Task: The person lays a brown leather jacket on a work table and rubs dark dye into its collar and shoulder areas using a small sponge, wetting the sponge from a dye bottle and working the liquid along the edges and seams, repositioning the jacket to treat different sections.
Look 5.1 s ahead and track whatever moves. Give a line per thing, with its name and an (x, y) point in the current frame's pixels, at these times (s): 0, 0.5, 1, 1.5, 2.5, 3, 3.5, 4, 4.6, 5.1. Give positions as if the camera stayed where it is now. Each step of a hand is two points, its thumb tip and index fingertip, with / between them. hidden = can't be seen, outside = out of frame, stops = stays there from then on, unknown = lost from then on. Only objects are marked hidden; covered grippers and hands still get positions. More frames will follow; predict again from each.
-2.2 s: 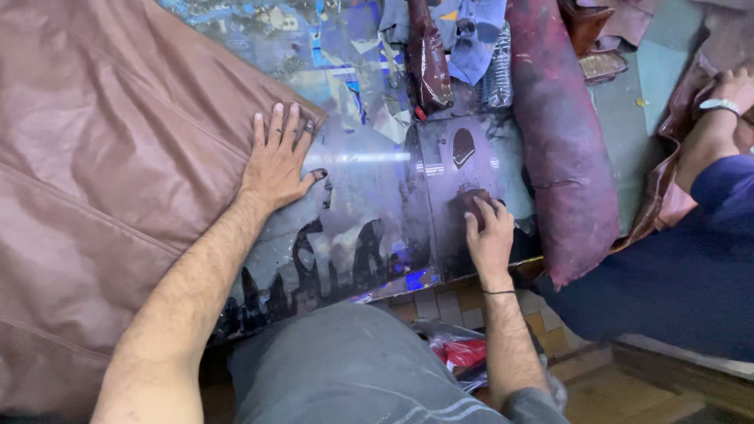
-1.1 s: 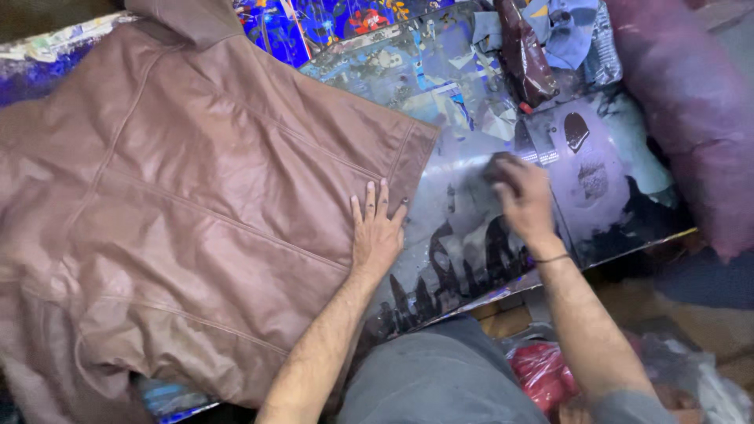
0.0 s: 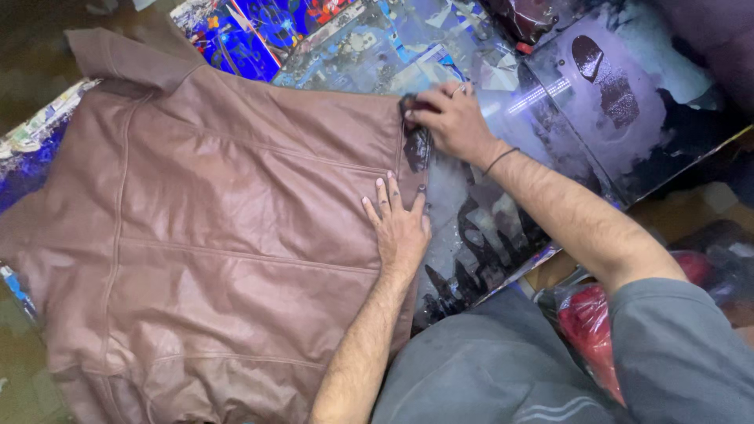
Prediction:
dark dye-stained sponge: (415, 110) (417, 143) (423, 110) (398, 166) (406, 179) (417, 155) (420, 176) (404, 247) (428, 232) (406, 286)
left hand: (425, 217)/(421, 190) (425, 218)/(422, 190) (425, 216)/(422, 190) (418, 226)/(381, 196) (415, 262)/(376, 228) (419, 265)/(373, 230) (418, 296)/(375, 261) (416, 306)/(372, 277) (418, 312)/(370, 281) (416, 313)/(371, 281)
right hand: (429, 118)/(414, 114) (437, 142)/(420, 134) (437, 117)/(426, 108) (421, 158)/(405, 155) (431, 185)/(411, 181) (431, 185)/(411, 182) (428, 213)/(406, 211) (419, 258)/(397, 256) (429, 265)/(408, 259) (423, 286)/(401, 280)

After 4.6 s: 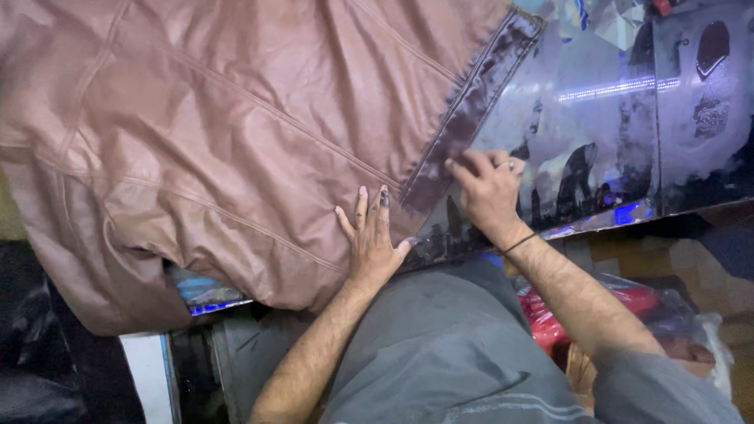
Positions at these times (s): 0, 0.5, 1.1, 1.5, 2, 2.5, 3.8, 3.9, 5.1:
dark dye-stained sponge: (463, 166) (416, 212) (415, 207) (450, 159) (428, 199) (479, 139) (505, 46) (469, 86) (473, 125)
left hand: (411, 243)/(383, 192) (408, 244)/(382, 193) (407, 247)/(381, 195) (408, 247)/(382, 195) (405, 247)/(381, 195) (401, 262)/(399, 233) (403, 256)/(398, 233) stops
right hand: (448, 201)/(431, 186) (432, 219)/(415, 204) (435, 206)/(416, 197) (445, 191)/(426, 180) (440, 207)/(422, 190) (481, 163)/(467, 148) (481, 84)/(477, 68) (476, 96)/(467, 80) (487, 138)/(463, 132)

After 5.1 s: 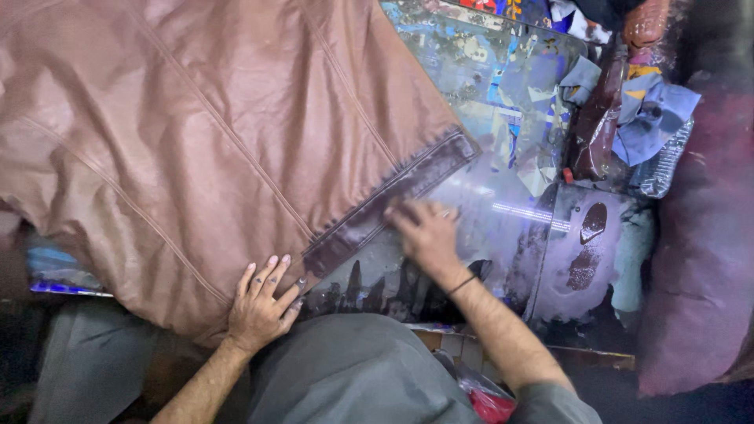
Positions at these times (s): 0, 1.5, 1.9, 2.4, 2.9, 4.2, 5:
brown leather jacket: (203, 100) (283, 68) (239, 92) (225, 111) (231, 71) stops
dark dye-stained sponge: (401, 212) (601, 304) (583, 292) (555, 266) (427, 176) (431, 156) (389, 220)
left hand: (298, 302)/(298, 283) (445, 54)/(440, 43) (389, 234)/(387, 209) (409, 238)/(408, 228) (378, 255)/(367, 204) (378, 255)/(363, 204) (361, 287)/(349, 225)
right hand: (409, 228)/(390, 215) (580, 298)/(595, 291) (570, 289)/(584, 282) (538, 265)/(556, 254) (422, 214)/(410, 196) (420, 186)/(408, 169) (394, 249)/(377, 228)

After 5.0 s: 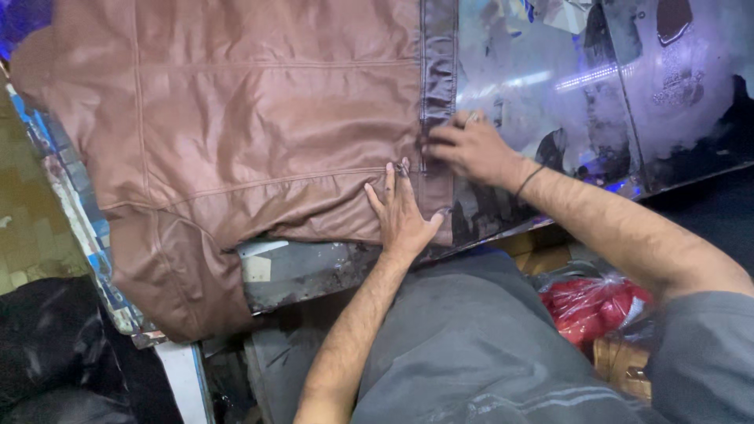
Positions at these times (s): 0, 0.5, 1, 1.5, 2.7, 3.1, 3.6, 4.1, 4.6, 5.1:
dark dye-stained sponge: (436, 140) (446, 152) (433, 164) (468, 154) (441, 205) (438, 210) (449, 236) (443, 209) (472, 206) (444, 208)
left hand: (444, 215)/(401, 164) (444, 212)/(404, 164) (445, 212)/(406, 162) (443, 209)/(409, 164) (409, 231)/(412, 172) (407, 231)/(410, 175) (406, 234)/(410, 177) stops
right hand: (456, 165)/(428, 154) (454, 170)/(439, 156) (447, 169)/(428, 158) (471, 172)/(455, 161) (465, 227)/(437, 228) (449, 244)/(432, 235) (467, 247)/(445, 239) (452, 216)/(437, 209) (473, 226)/(459, 214) (447, 231)/(430, 221)

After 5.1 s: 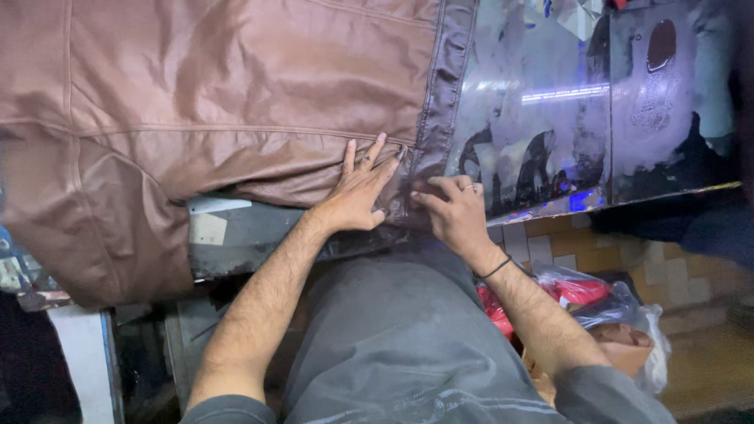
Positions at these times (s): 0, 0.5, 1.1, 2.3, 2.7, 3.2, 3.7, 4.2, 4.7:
brown leather jacket: (200, 65) (200, 65) (200, 65) (200, 65) (200, 65) (200, 65) (249, 56) (330, 100) (307, 97)
dark dye-stained sponge: (426, 192) (447, 202) (449, 141) (463, 101) (435, 55) (494, 18) (622, 160) (681, 142) (695, 146)
left hand: (379, 218)/(395, 158) (379, 218)/(395, 158) (375, 216)/(391, 158) (373, 207)/(372, 178) (373, 209)/(373, 177) (365, 219)/(370, 180) (395, 206)/(395, 198) (483, 259)/(491, 245) (203, 193)/(145, 218)
right hand: (425, 215)/(412, 202) (437, 223)/(432, 206) (450, 154)/(443, 137) (455, 125)/(449, 106) (447, 64)/(440, 48) (493, 36)/(490, 15) (609, 166)/(631, 149) (663, 147)/(695, 131) (683, 148)/(714, 133)

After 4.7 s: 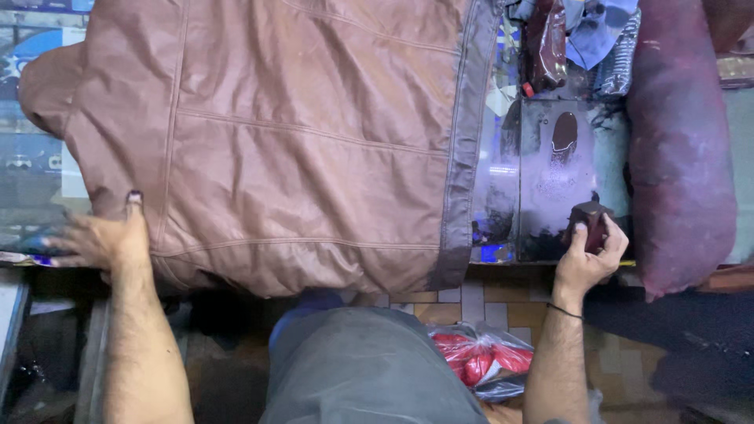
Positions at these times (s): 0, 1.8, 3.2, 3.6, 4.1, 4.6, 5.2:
brown leather jacket: (273, 130) (263, 174) (239, 169) (240, 167) (220, 167) stops
dark dye-stained sponge: (588, 225) (568, 204) (391, 202) (394, 215) (393, 220) (430, 118) (413, 68)
left hand: (145, 189)/(82, 202) (109, 239)/(70, 251) (231, 70)/(242, 61) (225, 76)/(223, 50) (354, 146)/(367, 106) (377, 142)/(380, 101) (374, 139)/(372, 93)
right hand: (579, 225)/(603, 216) (556, 202)/(565, 189) (401, 206)/(412, 190) (403, 220)/(415, 202) (404, 225)/(416, 205) (419, 139)/(430, 115) (413, 95)/(403, 74)

